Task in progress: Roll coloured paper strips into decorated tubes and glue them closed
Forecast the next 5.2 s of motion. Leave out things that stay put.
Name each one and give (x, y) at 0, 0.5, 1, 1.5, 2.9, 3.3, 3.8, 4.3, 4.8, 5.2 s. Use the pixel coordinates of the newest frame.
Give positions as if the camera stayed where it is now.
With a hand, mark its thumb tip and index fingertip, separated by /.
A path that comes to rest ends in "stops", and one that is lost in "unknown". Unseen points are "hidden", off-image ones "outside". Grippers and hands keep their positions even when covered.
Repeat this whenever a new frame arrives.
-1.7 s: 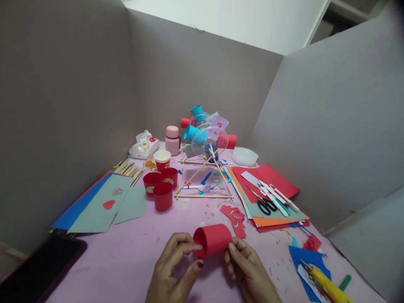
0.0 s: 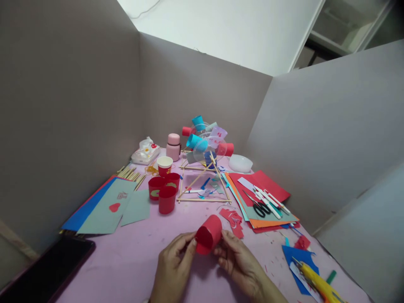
red paper tube: (208, 235) (208, 233) (214, 223) (196, 215) (188, 208) (187, 209) (188, 226) (189, 223) (190, 213) (189, 215)
left hand: (198, 241)/(201, 233) (194, 234)/(199, 231) (190, 230)/(191, 229) (178, 228)/(177, 223) (175, 228)/(177, 224) (173, 227)/(174, 221) (189, 223)/(193, 213) (190, 226)/(184, 214) (186, 227)/(186, 229) (181, 223)/(181, 229)
right hand: (222, 229)/(219, 234) (224, 233)/(223, 238) (226, 229)/(221, 232) (210, 209)/(201, 207) (197, 212)/(188, 212) (192, 211)/(189, 212) (196, 215)/(195, 216) (198, 214)/(197, 219) (202, 205)/(202, 213) (202, 207)/(201, 214)

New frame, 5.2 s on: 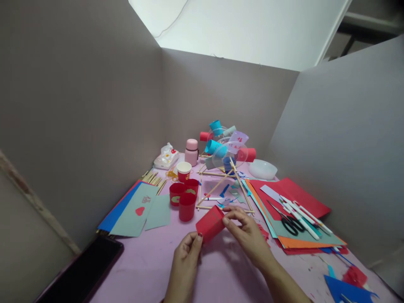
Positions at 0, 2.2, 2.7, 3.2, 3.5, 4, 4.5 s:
red paper tube: (210, 224) (204, 211) stops
pale green paper strip with red heart: (136, 210) (139, 206) (182, 205) (233, 259) (232, 275) (244, 256) (246, 255)
left hand: (203, 233)/(203, 239) (137, 221)/(128, 210) (165, 226)/(169, 237) (204, 250)/(213, 234) (199, 246)/(215, 239) (229, 258)/(224, 244) (226, 278)/(237, 278)
right hand: (225, 218)/(223, 225) (216, 274)/(211, 263) unknown

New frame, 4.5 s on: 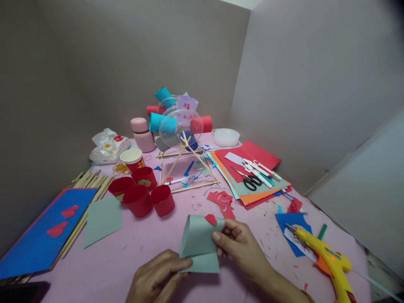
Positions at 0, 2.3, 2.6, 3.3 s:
pale green paper strip with red heart: (202, 240) (192, 249) (191, 240) (187, 246)
right hand: (212, 234)/(208, 236) (211, 248)/(200, 260) (203, 248)/(199, 247) (203, 252)/(199, 238)

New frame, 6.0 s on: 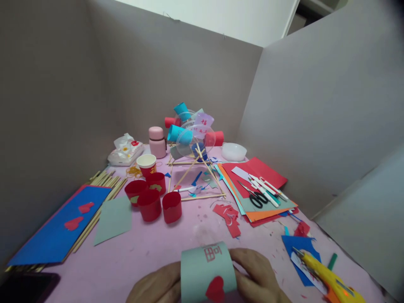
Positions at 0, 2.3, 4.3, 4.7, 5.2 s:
pale green paper strip with red heart: (208, 272) (217, 249) outside outside outside
yellow hot glue gun: (330, 280) (330, 280) (330, 280) (330, 280) (341, 283)
right hand: (237, 277)/(223, 271) (219, 237)/(216, 235) outside outside outside

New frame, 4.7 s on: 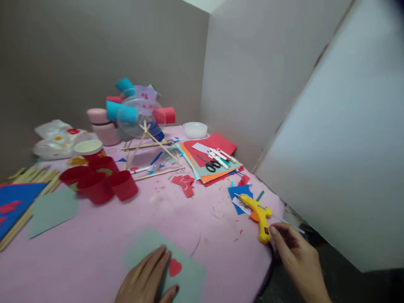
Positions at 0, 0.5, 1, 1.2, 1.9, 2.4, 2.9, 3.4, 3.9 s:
pale green paper strip with red heart: (167, 265) (167, 266) (168, 266) (168, 271) (170, 272) (170, 273) (170, 273) (171, 270) (170, 269)
yellow hot glue gun: (258, 210) (260, 210) (269, 215) (247, 239) (227, 259) stops
right hand: (267, 229)/(267, 231) (263, 220)/(271, 226) (259, 232)/(257, 226) (239, 253)/(232, 251) (222, 279)/(215, 274) (221, 281)/(214, 276) (223, 282)/(219, 281) stops

